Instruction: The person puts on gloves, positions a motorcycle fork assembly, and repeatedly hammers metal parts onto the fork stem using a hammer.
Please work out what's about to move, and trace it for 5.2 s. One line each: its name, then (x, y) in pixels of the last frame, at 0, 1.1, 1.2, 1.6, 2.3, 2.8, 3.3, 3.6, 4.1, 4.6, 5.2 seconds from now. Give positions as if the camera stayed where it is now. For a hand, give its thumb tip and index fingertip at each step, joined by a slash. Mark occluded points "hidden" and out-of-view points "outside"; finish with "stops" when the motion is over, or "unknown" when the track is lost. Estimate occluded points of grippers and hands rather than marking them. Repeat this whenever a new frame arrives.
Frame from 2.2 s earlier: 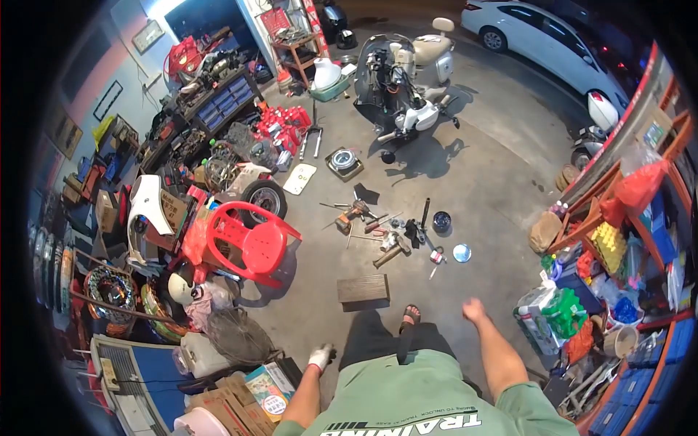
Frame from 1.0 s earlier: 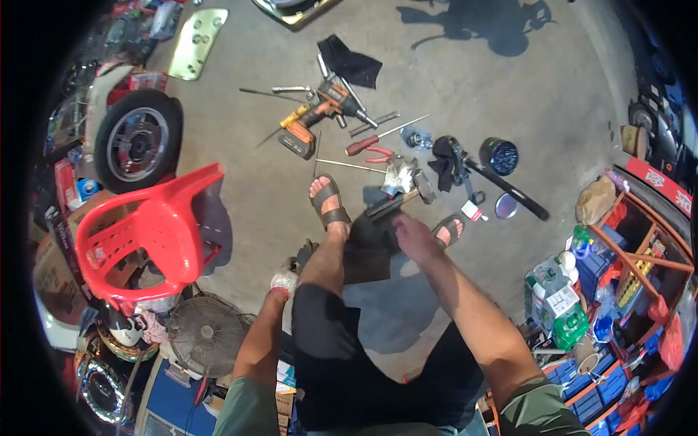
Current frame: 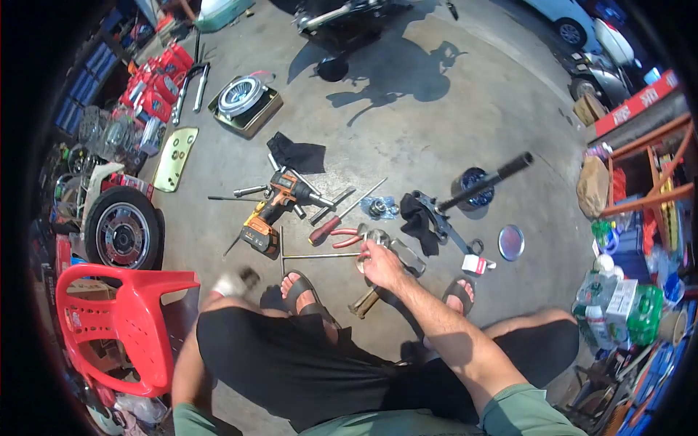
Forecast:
left hand: (257, 279)/(254, 277) (404, 269)/(391, 268) (399, 265)/(393, 264) (420, 262)/(412, 262) (457, 294)/(451, 293) (472, 303)/(464, 300) (453, 272)/(450, 263) (457, 267)/(459, 271) (439, 270)/(432, 263) (453, 293)/(446, 287) (462, 294)/(462, 290)
right hand: (363, 263)/(367, 250) (418, 266)/(416, 258) (419, 262)/(418, 253) (422, 266)/(414, 254) (430, 264)/(420, 264) (438, 253)/(429, 251) (467, 233)/(444, 224) (469, 232)/(446, 225) (474, 227)/(453, 219) (451, 237)/(449, 234) (435, 271)/(439, 260)

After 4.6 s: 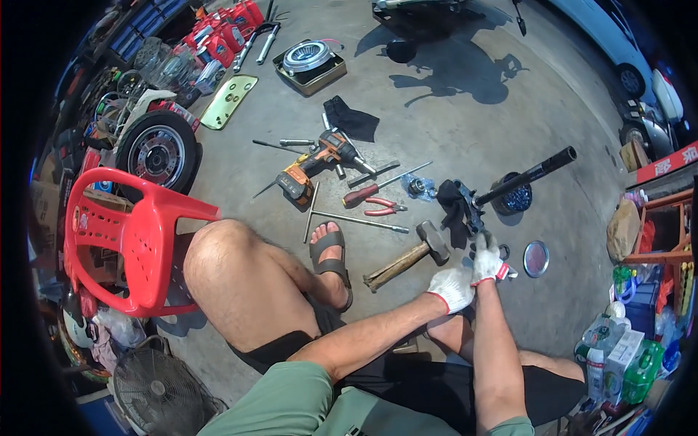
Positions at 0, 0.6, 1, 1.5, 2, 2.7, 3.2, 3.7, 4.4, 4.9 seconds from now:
steel chisel: (373, 173) (373, 173) (373, 173) (373, 173) (373, 173) (374, 180) (367, 186) (439, 233) (463, 254) (462, 249)
left hand: (470, 287)/(464, 280) (480, 289)/(481, 285) (451, 264)/(453, 260) (446, 225)/(452, 210) (419, 211)/(421, 206) (363, 195)/(353, 188) (352, 195)/(344, 195) (420, 240)/(414, 239) (462, 263)/(456, 254) (460, 259)/(457, 250)
right hand: (480, 234)/(478, 231) (456, 266)/(462, 256) (556, 251)/(557, 242) (494, 278)/(506, 262) (513, 292)/(525, 281) (487, 277)/(496, 263) (483, 278)/(491, 264) (477, 270)/(480, 251) (500, 263)/(504, 255) (474, 267)/(476, 253)

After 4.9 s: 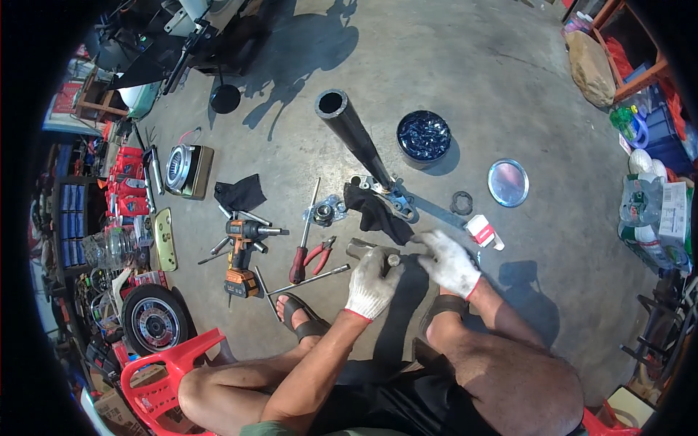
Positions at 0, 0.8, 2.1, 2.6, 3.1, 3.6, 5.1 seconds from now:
steel chisel: (390, 261) (428, 171) (420, 163) (390, 149) (379, 151) (376, 155) (395, 197)
left hand: (402, 266)/(392, 259) (389, 197)/(378, 173) (390, 196)/(384, 177) (392, 193)/(381, 169) (395, 192)/(382, 168) (395, 193)/(382, 170) (386, 188)/(383, 169)
right hand: (429, 257)/(421, 240) (432, 171)/(425, 166) (419, 166)/(412, 159) (394, 164)/(392, 150) (383, 154)/(385, 147) (382, 158)/(382, 150) (405, 199)/(387, 188)

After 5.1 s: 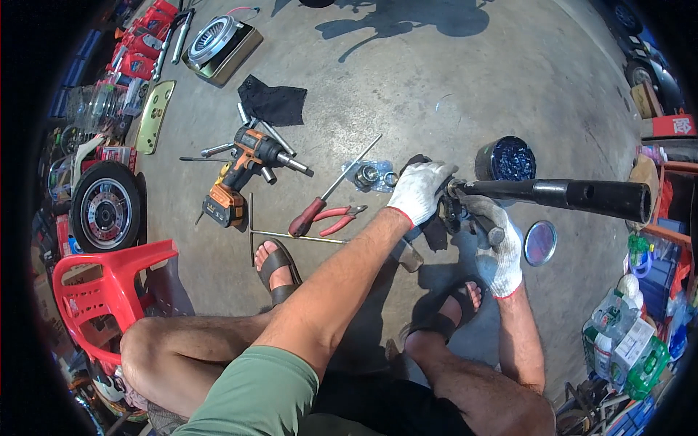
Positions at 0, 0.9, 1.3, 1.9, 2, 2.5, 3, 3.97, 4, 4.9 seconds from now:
steel chisel: (480, 219) (457, 211) (502, 226) (495, 196) (494, 191) (487, 166) (482, 163) (477, 167) (477, 167) (490, 162)
left hand: (443, 187)/(452, 168) (436, 189)/(452, 167) (436, 189)/(453, 167) (442, 192)/(443, 170) (440, 191)/(442, 170) (448, 196)/(449, 168) stops
right hand: (479, 222)/(470, 202) (461, 216)/(452, 193) (498, 231)/(501, 215) (486, 189)/(483, 172) (491, 185)/(488, 168) (473, 182)/(479, 162) (483, 161)/(487, 155) (483, 165)/(486, 157) (480, 169)/(482, 160) (492, 168)/(496, 160)

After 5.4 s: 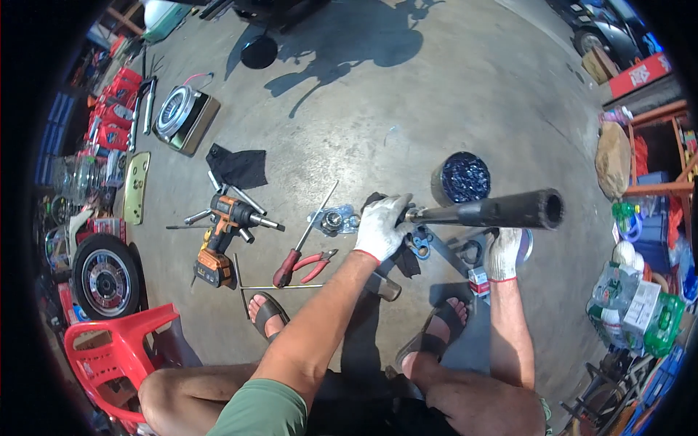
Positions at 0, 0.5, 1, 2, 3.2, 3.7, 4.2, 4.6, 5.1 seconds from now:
black motorcycle fork stem assembly: (469, 214) (412, 192) (393, 195) (439, 248) (488, 262) (488, 262) (488, 262) (488, 262) (455, 261)
wooden-handled sledge hammer: (380, 288) (380, 288) (380, 288) (380, 288) (356, 292) (319, 177) (307, 161) (295, 171) (295, 171)
steel chisel: (471, 237) (476, 256) (472, 233) (472, 251) (461, 276) (466, 268) (455, 243) (449, 237) (431, 243)
black rag: (402, 256) (400, 251) (400, 251) (449, 217) (401, 235) (401, 235) (401, 235) (401, 235) (394, 223)
left hand: (409, 227)/(407, 197) (396, 230)/(393, 204) (384, 229)/(381, 198) (470, 255)/(471, 249) (355, 321)/(340, 307) (316, 209)/(298, 198) (321, 185)/(316, 165) (393, 264)/(388, 244) (389, 270)/(390, 245)
right hand: (499, 213)/(494, 210) (476, 236)/(473, 234) (468, 217)/(466, 214) (468, 243)/(464, 229) (461, 264)/(464, 245) (452, 260)/(458, 242) (436, 258)/(441, 243) (440, 257)/(443, 240) (422, 265)/(428, 248)

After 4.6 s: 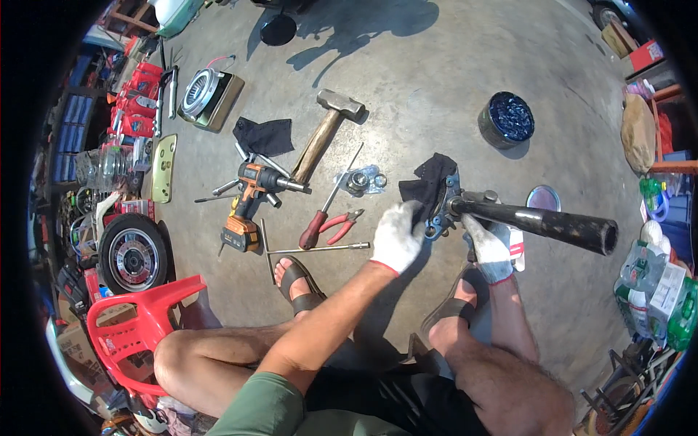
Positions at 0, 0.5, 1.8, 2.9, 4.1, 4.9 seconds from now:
black motorcycle fork stem assembly: (513, 216) (484, 221) (458, 223) (443, 253) (453, 238) (453, 238)
wooden-handled sledge hammer: (323, 133) (323, 133) (323, 133) (323, 133) (334, 125) (397, 123)
steel chisel: (478, 197) (459, 202) (515, 294) (521, 280) (535, 210) (403, 107)
left hand: (422, 224)/(417, 203) (418, 232)/(419, 207) (415, 194)/(422, 174) (207, 243)/(214, 219) (334, 153)/(326, 153) (415, 147)/(409, 135)
right hand: (469, 218)/(472, 200) (451, 224)/(457, 207) (478, 246)/(481, 219) (465, 247)/(471, 213) (539, 162)/(524, 168) (409, 110)/(413, 98)

